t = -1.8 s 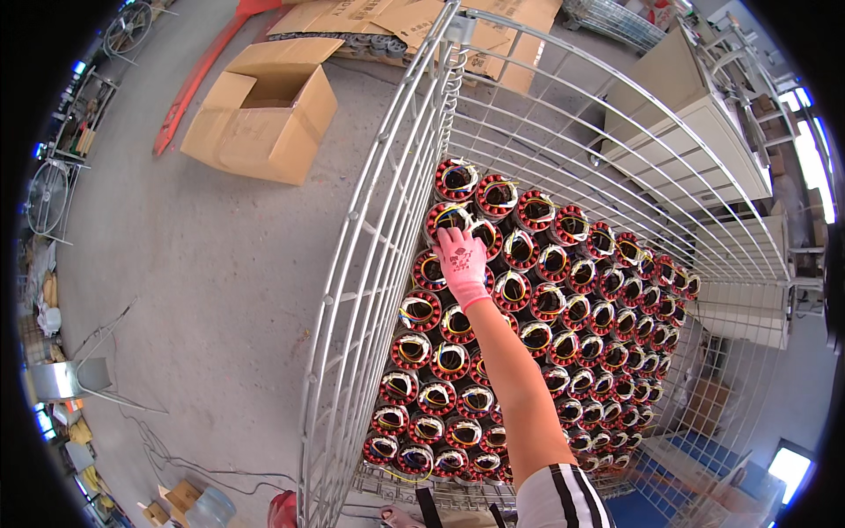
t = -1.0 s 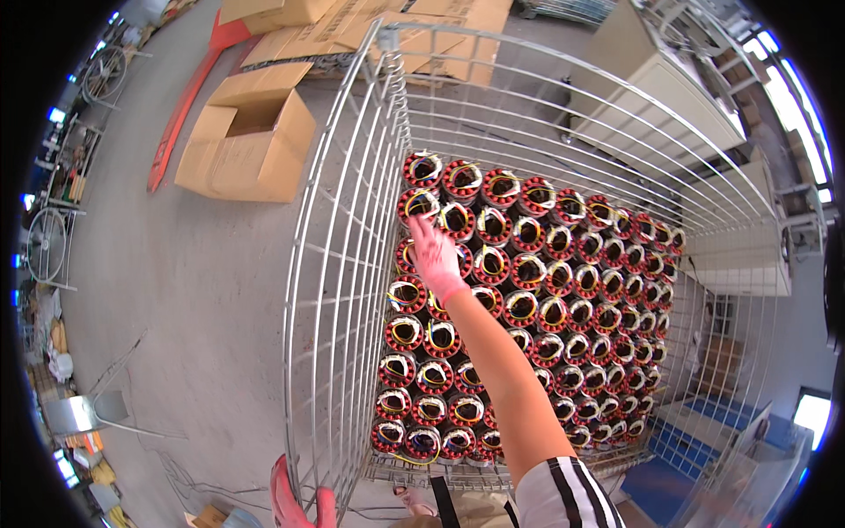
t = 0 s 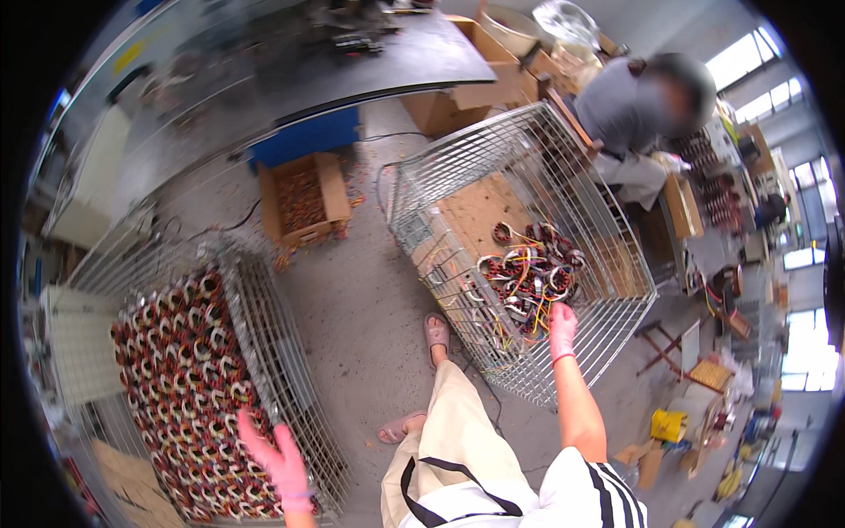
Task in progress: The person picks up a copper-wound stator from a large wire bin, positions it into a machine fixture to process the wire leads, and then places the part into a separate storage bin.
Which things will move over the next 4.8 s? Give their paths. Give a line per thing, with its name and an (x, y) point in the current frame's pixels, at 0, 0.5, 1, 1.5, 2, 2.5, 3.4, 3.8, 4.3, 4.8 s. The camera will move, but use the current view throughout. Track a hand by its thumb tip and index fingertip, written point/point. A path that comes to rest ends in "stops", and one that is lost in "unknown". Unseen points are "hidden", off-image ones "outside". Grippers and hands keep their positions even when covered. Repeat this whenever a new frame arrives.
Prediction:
copper-wound stator with wire leads: hidden (425, 282) (430, 287) (468, 233) (282, 258) (379, 106) (346, 11) (339, 1) (341, 11) (343, 13)
left hand: (280, 429)/(241, 412) (423, 199)/(411, 178) (425, 200)/(415, 180) (454, 216)/(452, 215) (108, 245)/(123, 252) (68, 269)/(80, 265) (319, 48)/(314, 46) (330, 37)/(323, 34) (360, 84)/(350, 66) (362, 80)/(349, 66)
right hand: (554, 304)/(551, 304) (431, 294)/(429, 294) (436, 288)/(438, 288) (461, 231)/(455, 225) (263, 238)/(289, 215) (379, 88)/(384, 91) (347, 20)/(352, 7) (348, 9)/outside (344, 37)/(348, 38) (344, 43)/(346, 43)

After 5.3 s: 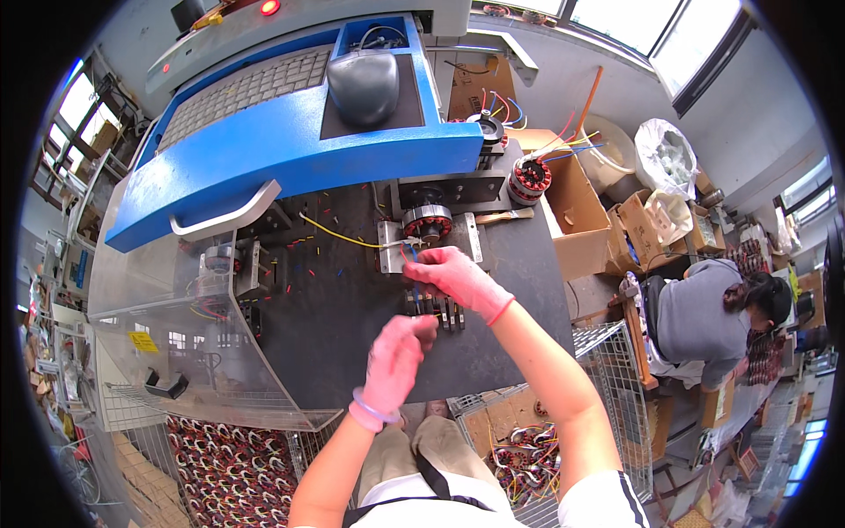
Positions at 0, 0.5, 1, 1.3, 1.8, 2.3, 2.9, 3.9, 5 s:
clear sliding safety cover with black handle: (185, 337) (185, 337) (185, 337) (185, 337) (185, 337) (185, 337) (185, 337) (253, 321) (468, 313)
left hand: (421, 340)/(429, 322) (433, 361)/(425, 331) (303, 234)/(335, 221) (428, 328)/(438, 320) (354, 202)/(333, 191) (424, 353)/(415, 334) (425, 360)/(421, 333) (340, 461)/(336, 446) (261, 359)/(249, 338)
right hand: (407, 268)/(408, 273) (425, 287)/(430, 281) (418, 280)/(424, 276) (401, 272)/(396, 288) (397, 262)/(386, 283) (414, 286)/(422, 290) (416, 291)/(423, 284) (390, 426)/(388, 414) (217, 335)/(212, 305)

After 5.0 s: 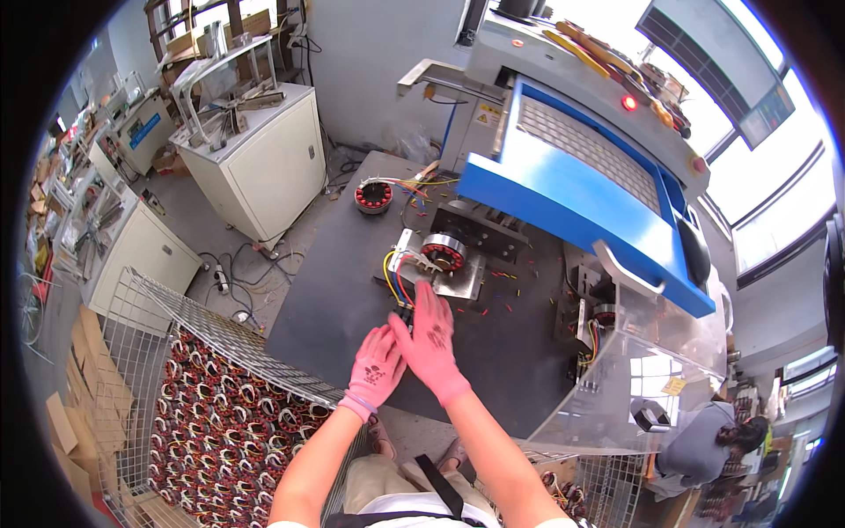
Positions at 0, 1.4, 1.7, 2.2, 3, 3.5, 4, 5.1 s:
copper-wound stator with wire leads: (444, 251) outside outside outside (174, 479) (176, 480) (173, 487) hidden
left hand: (401, 360)/(403, 336) outside outside outside outside outside outside (512, 518)/(513, 500)
right hand: (413, 326)/(426, 295) outside outside outside (183, 478)/(182, 477) (184, 477)/(184, 477) (219, 505)/(214, 501) outside

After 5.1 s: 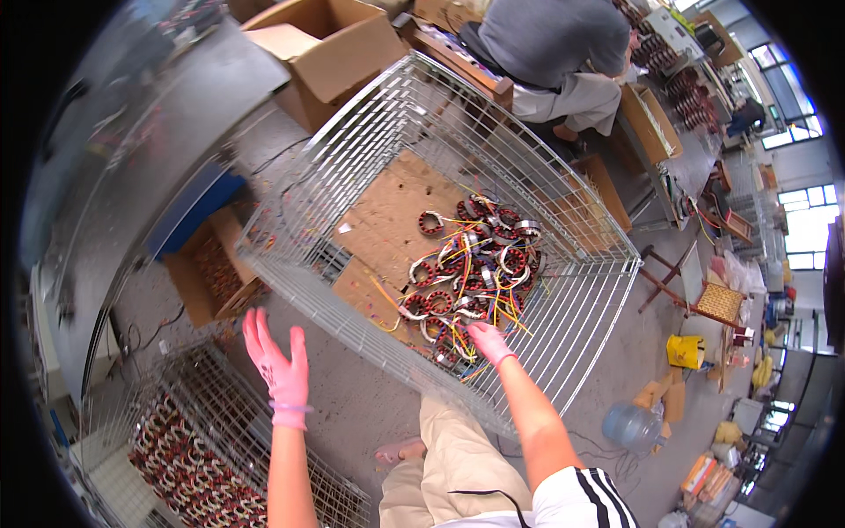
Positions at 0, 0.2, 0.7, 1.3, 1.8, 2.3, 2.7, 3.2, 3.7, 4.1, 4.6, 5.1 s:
copper-wound stator with wire leads: (450, 261) (450, 261) (447, 263) (387, 353) (186, 493) (87, 400) (55, 352) (49, 321) (47, 246) (41, 247) (54, 240) (46, 247)
left hand: (297, 329)/(260, 308) (311, 262)/(278, 248) (306, 271)/(286, 259) (321, 338)/(346, 323) (95, 444)/(97, 442) (110, 421)/(109, 408) unknown
right hand: (472, 324)/(470, 325) (457, 290)/(453, 291) (451, 269)/(465, 267) (388, 358)/(384, 330) (176, 527)/(171, 509) (69, 401)/(71, 355) (46, 356)/(49, 325) (49, 317)/(48, 295) (50, 248)/(48, 230) (44, 298)/(50, 304) (57, 282)/(62, 276) (44, 287)/(53, 288)

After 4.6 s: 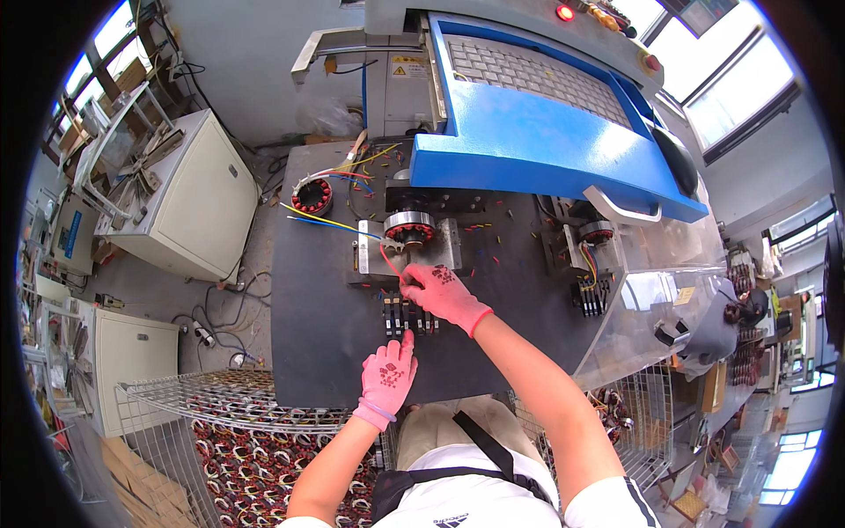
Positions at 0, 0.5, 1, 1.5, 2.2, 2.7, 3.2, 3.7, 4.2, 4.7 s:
clear sliding safety cover with black handle: (654, 310) (654, 310) (654, 310) (654, 310) (654, 310) (654, 310) (654, 310) (654, 310) (640, 294) (541, 295)
left hand: (412, 361)/(407, 331) (275, 230)/(302, 215) (407, 359)/(400, 329) (397, 348)/(392, 329) (405, 363)/(401, 338) (396, 362)/(389, 336) (380, 350)/(362, 325) (384, 352)/(365, 324) (357, 345)/(348, 329) (468, 434)/(456, 425)
right hand: (405, 289)/(407, 285) (390, 280)/(392, 288) (402, 289)/(409, 288) (396, 296)/(404, 287) (388, 288)/(391, 294) (393, 294)/(400, 290) (430, 244)/(434, 224) (426, 241)/(429, 208) (693, 310)/(702, 296) (644, 348)/(629, 350)

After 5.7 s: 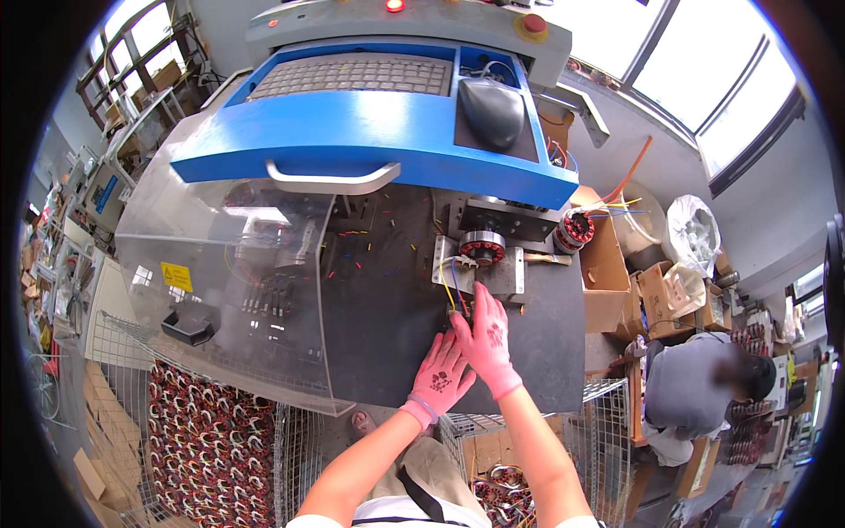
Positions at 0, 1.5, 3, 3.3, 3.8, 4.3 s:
copper-wound stator with wire leads: (482, 247) outside (171, 477) stops
left hand: (473, 374)/(468, 343) outside outside stops
right hand: (449, 321)/(465, 290) outside/(253, 523) (184, 472)/(182, 473) (185, 470)/(186, 470) (184, 472)/(185, 472) (219, 495)/(216, 491)

